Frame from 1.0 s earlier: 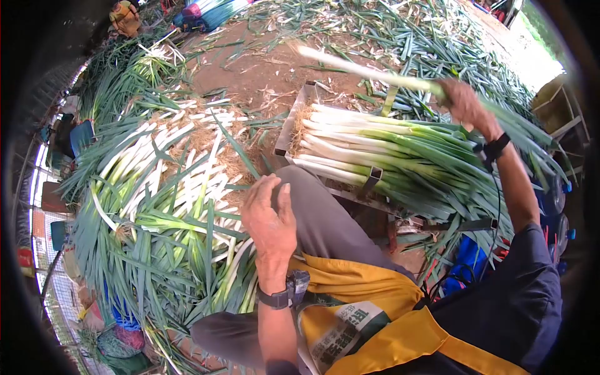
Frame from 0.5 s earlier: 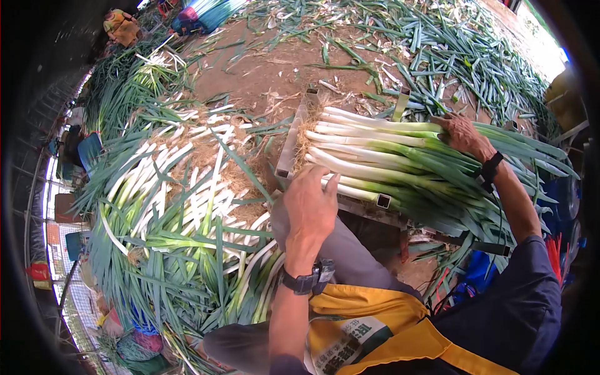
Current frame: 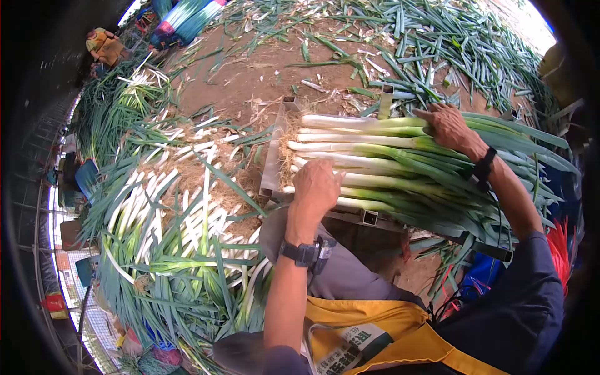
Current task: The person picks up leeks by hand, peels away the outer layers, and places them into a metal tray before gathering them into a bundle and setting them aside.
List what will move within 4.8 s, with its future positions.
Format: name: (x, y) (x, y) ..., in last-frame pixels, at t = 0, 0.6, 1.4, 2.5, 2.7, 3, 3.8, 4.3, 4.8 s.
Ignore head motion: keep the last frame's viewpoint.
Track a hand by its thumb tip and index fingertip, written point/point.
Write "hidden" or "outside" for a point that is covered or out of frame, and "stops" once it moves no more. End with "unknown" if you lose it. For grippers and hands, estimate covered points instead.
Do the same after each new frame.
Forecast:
leek with white stalk: (411, 123) (408, 126) (386, 130) hidden hidden hidden hidden hidden hidden
leek with white stalk: hidden hidden hidden hidden (227, 321) (227, 321) (235, 312) (178, 346) (156, 336)
left hand: (341, 174)/(331, 162) (347, 134)/(338, 115) (350, 138)/(335, 120) (182, 301)/(182, 294) (178, 307)/(177, 301) (173, 320)/(172, 316) (181, 320)/(177, 316) (192, 316)/(189, 310) (170, 314)/(162, 312)
right hand: (428, 132)/(417, 113) (419, 132)/(413, 114) (413, 133)/(409, 120) (249, 276)/(247, 271) (267, 277)/(251, 269) (290, 282)/(277, 269) (288, 263)/(284, 259) (223, 277)/(219, 275) (125, 305)/(111, 306)

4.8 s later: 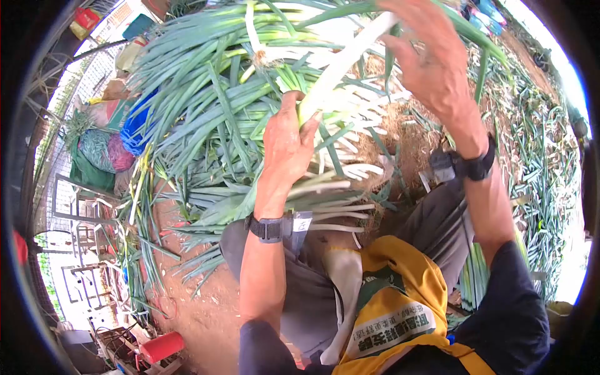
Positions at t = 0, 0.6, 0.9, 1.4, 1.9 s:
leek with white stalk: (309, 106) (325, 116) (333, 100) (393, 74) (557, 120)
long green leek leaf: (455, 21) (354, 93) (351, 119) (342, 152) (469, 198)
left hand: (317, 117)/(305, 103) (320, 134)/(315, 122) (327, 122)/(333, 112) (262, 97)/(307, 78) (183, 129)/(201, 117)
right hand: (389, 43)/(384, 15) (374, 102)/(374, 86) (347, 127)/(344, 97) (384, 79)/(374, 70) unknown

